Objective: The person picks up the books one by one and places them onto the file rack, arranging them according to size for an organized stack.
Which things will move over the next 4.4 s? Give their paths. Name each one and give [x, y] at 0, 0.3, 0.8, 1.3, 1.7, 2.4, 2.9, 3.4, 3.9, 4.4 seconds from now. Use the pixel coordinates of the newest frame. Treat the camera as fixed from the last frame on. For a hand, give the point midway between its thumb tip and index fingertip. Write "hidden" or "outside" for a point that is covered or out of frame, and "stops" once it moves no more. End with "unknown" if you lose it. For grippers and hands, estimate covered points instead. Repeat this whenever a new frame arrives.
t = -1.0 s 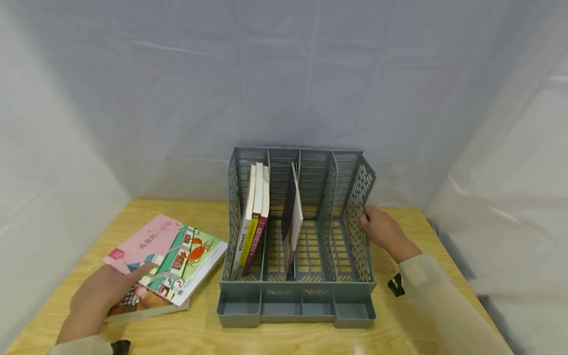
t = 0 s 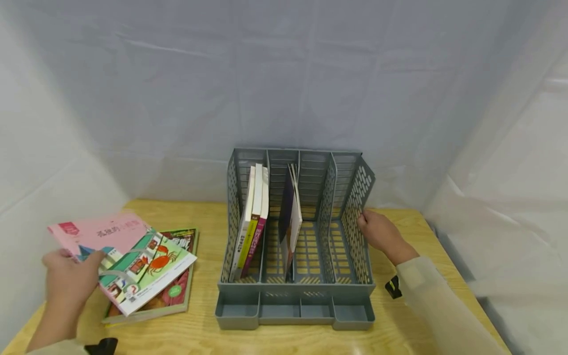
pink picture book with a crab on the cover: [124, 258] [119, 235] [140, 227] [141, 221] [141, 221] [140, 222] [102, 206] [122, 222] [177, 236] hidden
left hand: [87, 246] [89, 231] [138, 241] [151, 253] [151, 253] [149, 255] [144, 231] [173, 241] [220, 252] unknown
right hand: [353, 220] [352, 220] [352, 220] [351, 220] [355, 215] [361, 253] [367, 247] [368, 232] [355, 230] unknown

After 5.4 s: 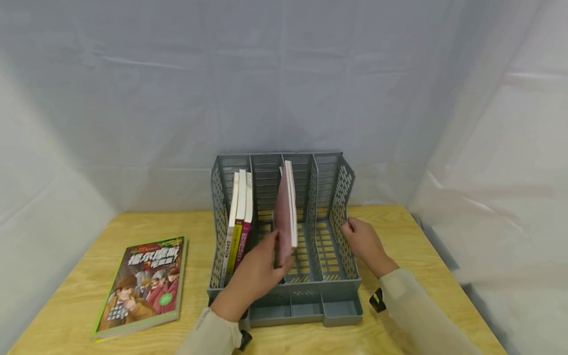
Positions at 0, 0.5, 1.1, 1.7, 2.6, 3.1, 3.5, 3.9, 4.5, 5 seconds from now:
left hand: [280, 243] [276, 239] [275, 240] [216, 238] [214, 254] [177, 258] [122, 278] [123, 280] stops

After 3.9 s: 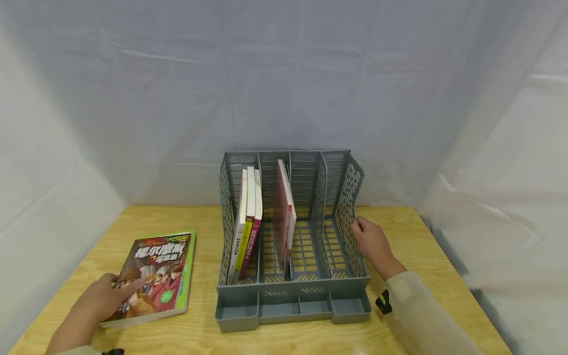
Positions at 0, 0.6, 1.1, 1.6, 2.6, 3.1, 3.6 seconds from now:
dark red detective cartoon book: [149, 277] [143, 278] [144, 278] [144, 278] [128, 247] [142, 245] [148, 245]
left hand: [130, 276] [129, 277] [130, 279] [129, 279] [105, 249] [135, 259] [144, 264]

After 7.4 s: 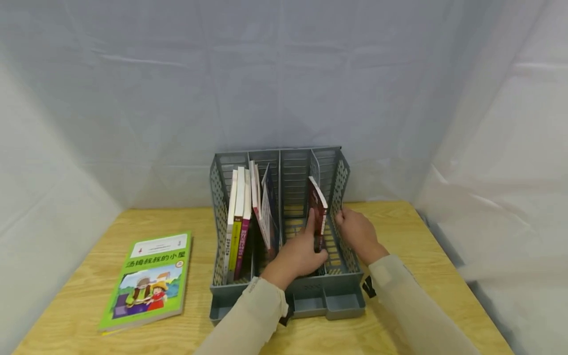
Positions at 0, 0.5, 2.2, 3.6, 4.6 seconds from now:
dark red detective cartoon book: hidden [308, 202] [308, 215] stops

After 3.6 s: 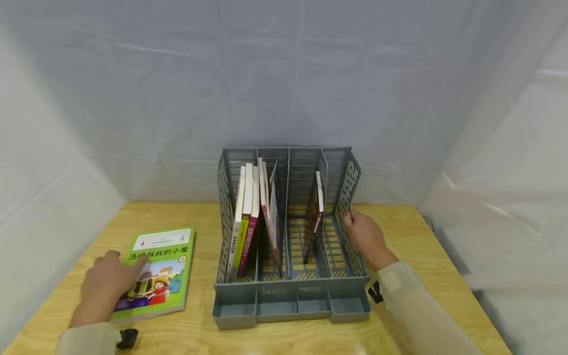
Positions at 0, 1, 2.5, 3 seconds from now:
green children's book: [154, 272] [150, 275] [148, 236] hidden
left hand: [131, 254] [131, 271] [135, 235] unknown

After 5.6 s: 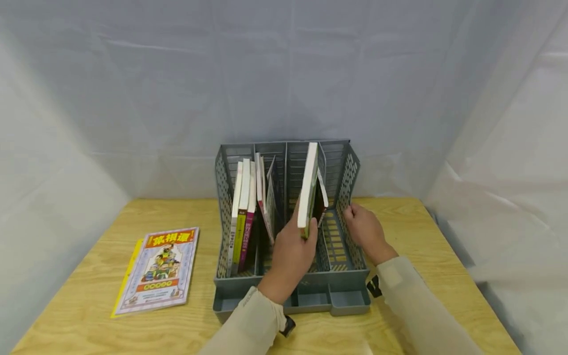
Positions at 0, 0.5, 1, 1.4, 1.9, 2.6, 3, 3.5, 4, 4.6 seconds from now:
green children's book: [308, 191] [317, 208] [317, 204] [315, 200] [314, 206] stops
left hand: [302, 206] [307, 225] [307, 222] [306, 220] [268, 215] [216, 244] [220, 244] [209, 243] [149, 256] [144, 273]
right hand: [341, 213] [340, 212] [340, 212] [340, 212] [340, 213] [342, 214] [350, 220] [342, 213] [346, 216] [348, 216]

